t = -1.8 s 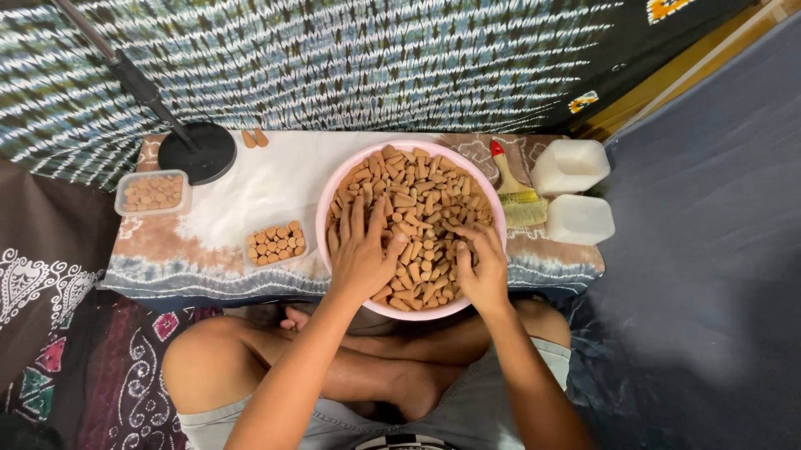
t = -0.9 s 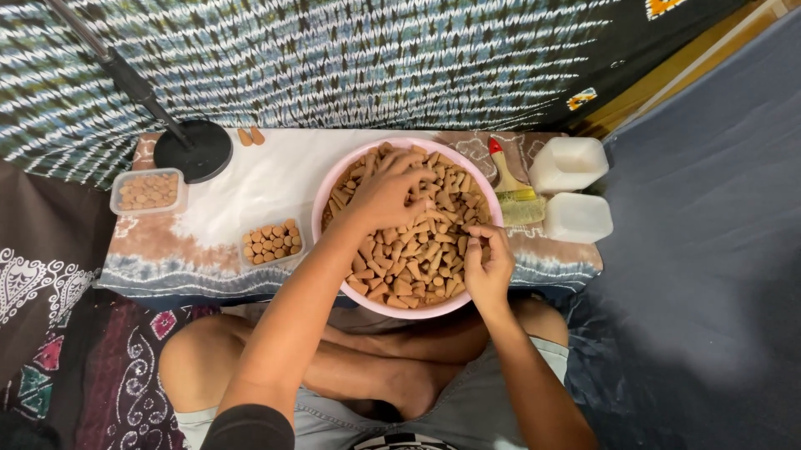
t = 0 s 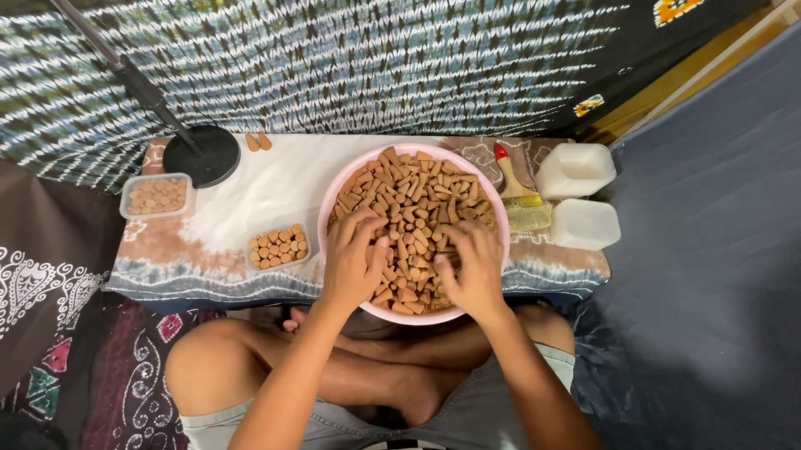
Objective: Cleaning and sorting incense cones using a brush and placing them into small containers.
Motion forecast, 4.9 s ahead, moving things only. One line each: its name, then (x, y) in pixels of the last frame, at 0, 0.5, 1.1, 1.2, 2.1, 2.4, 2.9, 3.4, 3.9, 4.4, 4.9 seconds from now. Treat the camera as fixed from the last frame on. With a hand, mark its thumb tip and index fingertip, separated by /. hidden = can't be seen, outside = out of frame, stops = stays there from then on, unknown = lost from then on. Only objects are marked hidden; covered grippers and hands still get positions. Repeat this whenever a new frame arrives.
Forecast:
left hand: (386, 238)/(388, 222) (367, 234)/(370, 210) (369, 229)/(371, 205) stops
right hand: (438, 253)/(442, 227) (422, 205)/(424, 171) (398, 220)/(396, 204) (411, 193)/(413, 176) (407, 223)/(403, 197) (400, 233)/(408, 206) (376, 269)/(372, 238) (413, 229)/(422, 203) (395, 205)/(401, 179) (439, 239)/(438, 206) (391, 243)/(386, 207)

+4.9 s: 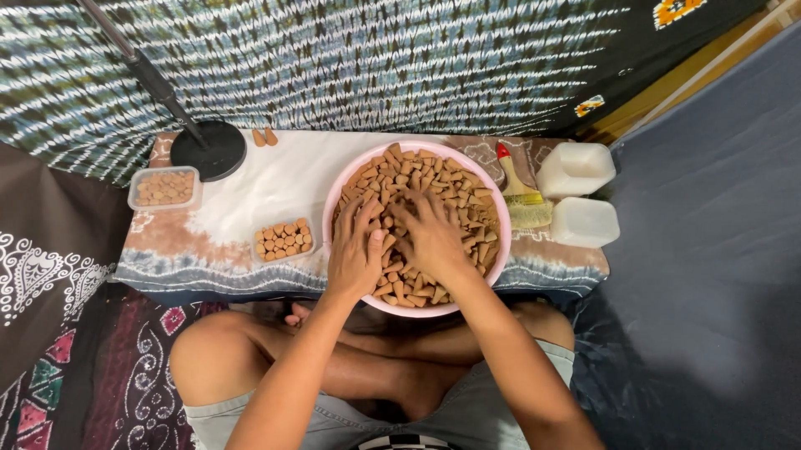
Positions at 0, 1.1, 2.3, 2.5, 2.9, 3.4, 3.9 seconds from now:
small clear plastic container partly filled with incense cones: (283, 239) (283, 239) (304, 237) (361, 249) (403, 261) (287, 227) (283, 233)
left hand: (377, 229)/(375, 199) (440, 232)/(444, 220) (314, 259)/(282, 199) (363, 275)/(347, 210) (402, 286)/(400, 227) (295, 249)/(263, 190) (292, 251)/(253, 198)
right hand: (399, 241)/(394, 206) (454, 237)/(460, 214) (475, 240)/(467, 238) (475, 241)/(467, 238) (474, 242)/(467, 239) (465, 252)/(449, 248) (454, 265)/(446, 254)

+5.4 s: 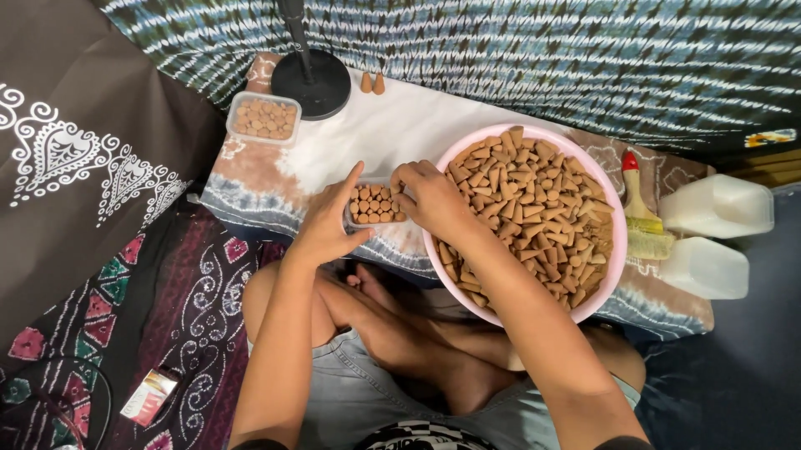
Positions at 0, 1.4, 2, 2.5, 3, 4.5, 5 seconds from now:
left hand: (371, 234)/(361, 163) (371, 234)/(366, 168) (370, 236)/(366, 169) (371, 235)/(367, 170) (388, 234)/(391, 215) (388, 222)/(388, 224) (353, 208)/(354, 199)
right hand: (399, 198)/(397, 187) (403, 196)/(395, 190) (404, 194)/(401, 187) (400, 221)/(399, 217) (412, 209)/(408, 219) (419, 209)/(405, 216) (509, 211)/(493, 210)

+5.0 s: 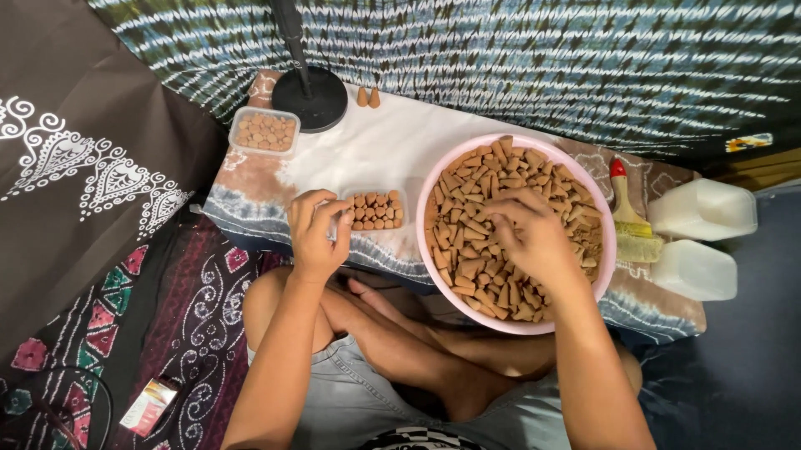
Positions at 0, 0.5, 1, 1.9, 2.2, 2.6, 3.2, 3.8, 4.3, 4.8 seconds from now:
brown incense cone: hidden hidden hidden hidden (476, 206) (465, 184) (466, 186) (470, 192) stops
left hand: (350, 214)/(351, 205) (428, 227)/(430, 227) (461, 211)/(465, 190) (471, 209)/(474, 213) (473, 211)/(476, 202) (460, 190)/(467, 182) (464, 191)/(468, 185) (466, 196)/(469, 190) stops
right hand: (500, 217)/(485, 215) (577, 259)/(568, 246) (575, 262)/(568, 246) (573, 259)/(563, 248) (551, 240)/(564, 215) (483, 246)/(494, 213) (517, 224)/(519, 208) (579, 231)/(572, 219) (558, 219)/(561, 208) (583, 220)/(588, 201)

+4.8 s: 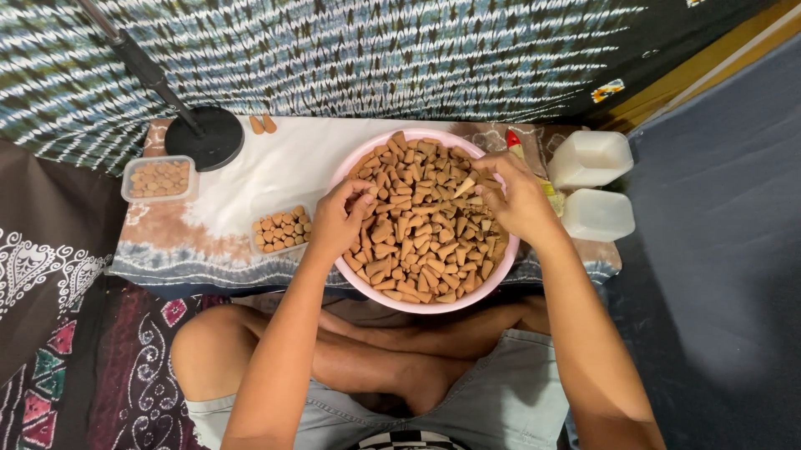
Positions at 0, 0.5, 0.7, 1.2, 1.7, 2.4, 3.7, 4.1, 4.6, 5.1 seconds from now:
brown incense cone: (373, 191) (372, 190) (373, 191) (374, 193) (359, 200) hidden hidden hidden hidden hidden
left hand: (372, 195)/(373, 190) (370, 195)/(371, 188) (370, 194)/(372, 189) (372, 198)/(374, 191) (353, 207)/(355, 199) (286, 263)/(273, 202) (274, 260)/(266, 220) (273, 258)/(267, 220) (273, 258)/(262, 214) (224, 207)/(236, 200)
right hand: (477, 189)/(475, 171) (455, 237)/(445, 235) (481, 207)/(471, 195) (493, 198)/(480, 192) (354, 208)/(354, 191) (296, 204)/(291, 199) (271, 211)/(281, 203) (272, 209)/(278, 207) (268, 199)/(268, 196) (430, 210)/(420, 210)

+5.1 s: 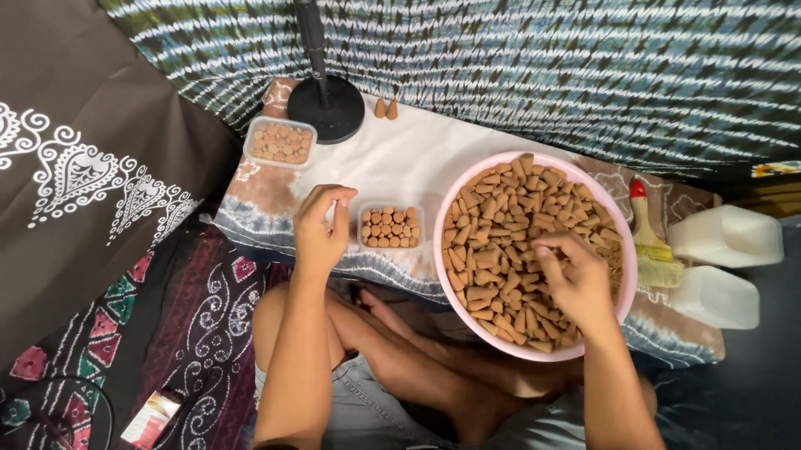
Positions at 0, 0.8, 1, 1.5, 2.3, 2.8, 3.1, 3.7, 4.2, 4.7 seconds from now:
left hand: (345, 197)/(359, 193) (472, 237)/(481, 212) (478, 241)/(481, 217) (483, 244)/(479, 216) (485, 246)/(479, 215) (505, 232)/(503, 197) (525, 199)/(536, 182) (545, 214)/(568, 196) (526, 212)/(551, 190) (490, 252)/(489, 222)
right hand: (544, 250)/(532, 247) (481, 262)/(472, 235) (521, 253)/(513, 235) (497, 272)/(498, 245) (514, 257)/(510, 224) (600, 290)/(598, 270) (591, 288)/(582, 274) (595, 290)/(582, 279) (591, 290)/(579, 278) (568, 286)/(568, 267)

